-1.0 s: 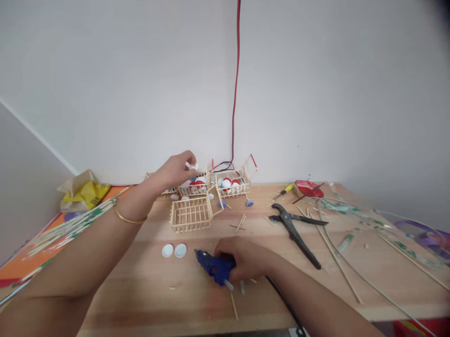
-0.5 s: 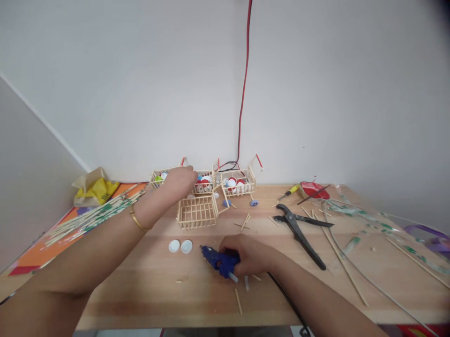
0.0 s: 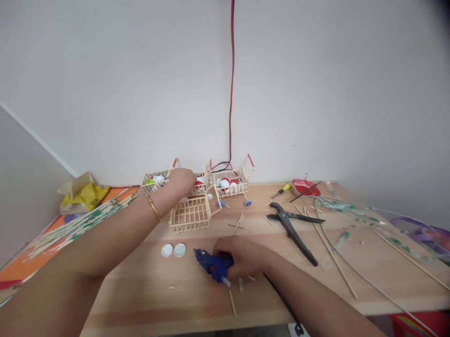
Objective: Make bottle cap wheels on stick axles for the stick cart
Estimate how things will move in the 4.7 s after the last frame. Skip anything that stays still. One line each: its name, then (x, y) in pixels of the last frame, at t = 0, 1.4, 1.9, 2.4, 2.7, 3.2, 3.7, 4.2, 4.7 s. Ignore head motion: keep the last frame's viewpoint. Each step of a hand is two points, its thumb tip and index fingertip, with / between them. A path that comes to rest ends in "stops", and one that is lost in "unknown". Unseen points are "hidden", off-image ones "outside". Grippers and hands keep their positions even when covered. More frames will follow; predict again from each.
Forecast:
blue hot glue gun: (213, 265) (217, 263) (217, 253) (224, 241) (228, 237) (246, 223) (241, 231) (236, 240) (233, 240)
white bottle cap with green logo: (180, 250) (180, 250) (180, 250) (182, 251) (188, 252) (208, 247) (206, 245) (200, 238) (196, 233)
white bottle cap: hidden (167, 251) (162, 245) (157, 245) stops
white bottle cap: hidden (172, 250) (170, 248) (166, 250) (164, 251) (159, 252) stops
left hand: (198, 184)/(197, 178) (178, 259)/(181, 246) (169, 253)/(172, 234) (183, 256)/(182, 252) (186, 254)/(189, 252) (210, 256)/(217, 242) (211, 253)/(212, 241) (209, 245)/(204, 234) (203, 238)/(199, 227)
right hand: (224, 283)/(216, 263) (226, 278)/(218, 264) (225, 277)/(220, 260) (234, 262)/(228, 253) (238, 258)/(230, 249) (246, 244)/(236, 237) (237, 251)/(236, 244) (235, 261)/(239, 252) (228, 261)/(236, 252)

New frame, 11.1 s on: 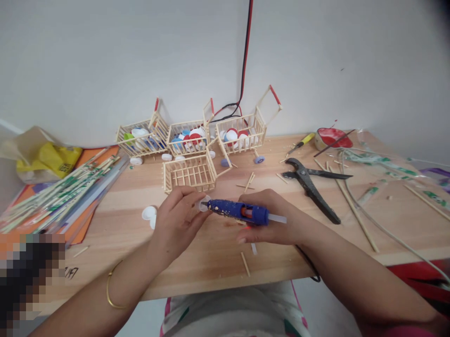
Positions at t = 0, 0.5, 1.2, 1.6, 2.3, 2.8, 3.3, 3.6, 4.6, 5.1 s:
blue hot glue gun: (237, 211) (240, 209) (246, 207) (249, 206) (247, 208) (244, 204) (244, 202) (242, 203) (242, 205) (242, 207)
left hand: (208, 207)/(206, 195) (208, 210)/(207, 193) (208, 211)/(206, 192) (198, 203)/(208, 190) (198, 202)/(210, 196) (198, 198)/(209, 198) (197, 195)/(206, 204) (197, 195)/(208, 200) (199, 198)/(211, 198) (201, 198)/(211, 197)
right hand: (236, 243)/(251, 225) (247, 248)/(253, 226) (251, 241)/(253, 224) (260, 239)/(255, 223) (254, 246)/(256, 225) (260, 250)/(246, 220) (276, 226)/(246, 220) (272, 230)/(247, 222) (264, 235)/(247, 224) (260, 240)/(248, 225)

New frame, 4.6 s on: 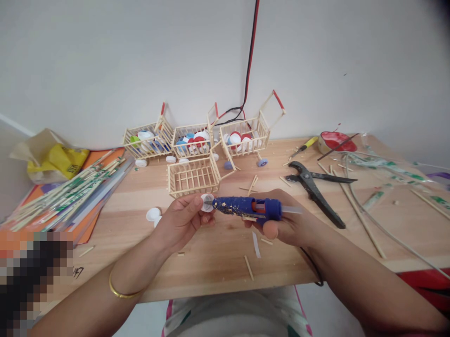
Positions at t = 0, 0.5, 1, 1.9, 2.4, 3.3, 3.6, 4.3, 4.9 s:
left hand: (204, 200)/(215, 200) (206, 200)/(215, 199) (207, 203)/(213, 198) (208, 205)/(212, 198) stops
right hand: (270, 238)/(252, 226) (266, 242)/(252, 227) (267, 245)/(254, 228) (259, 242)/(251, 229) (257, 243)/(252, 229) (254, 242)/(251, 230) (252, 241)/(251, 229) (247, 240)/(252, 231) (248, 236)/(248, 230)

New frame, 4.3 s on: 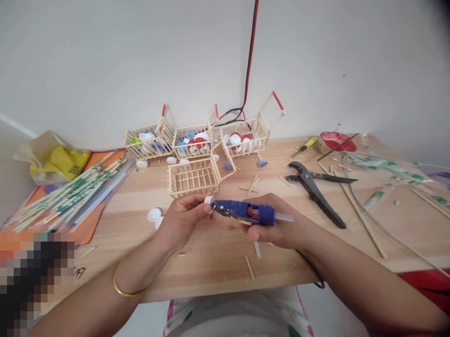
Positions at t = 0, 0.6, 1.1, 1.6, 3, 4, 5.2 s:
right hand: (248, 240)/(252, 231) (249, 236)/(249, 230) (248, 231)/(247, 232) (246, 233)/(247, 232) (242, 230)/(243, 230) (242, 216)/(243, 236) (253, 211)/(241, 230)

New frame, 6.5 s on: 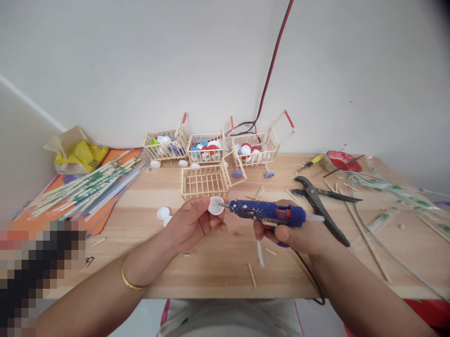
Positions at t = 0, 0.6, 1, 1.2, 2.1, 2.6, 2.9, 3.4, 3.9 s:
blue hot glue gun: (266, 213) (260, 216) (251, 210) (249, 211) (252, 233) (291, 209) (287, 207) (268, 220) (264, 221)
white bottle cap with green logo: (216, 206) (219, 208) (216, 206) (215, 207) (217, 211) (216, 205) (222, 215) (217, 209) (218, 211)
left hand: (213, 199)/(227, 202) (217, 205)/(227, 205) (222, 218)/(220, 197) (221, 220)/(219, 196) (218, 204)/(223, 217) (210, 200)/(222, 201) (225, 225)/(223, 205) (223, 215)/(221, 202) (222, 214)/(219, 202)
right hand: (281, 236)/(261, 237) (269, 241)/(258, 237) (269, 202)/(252, 236) (267, 198)/(253, 235) (250, 272)/(248, 239) (308, 237)/(273, 231) (299, 231)/(268, 228) (282, 255)/(265, 237) (272, 256)/(263, 237)

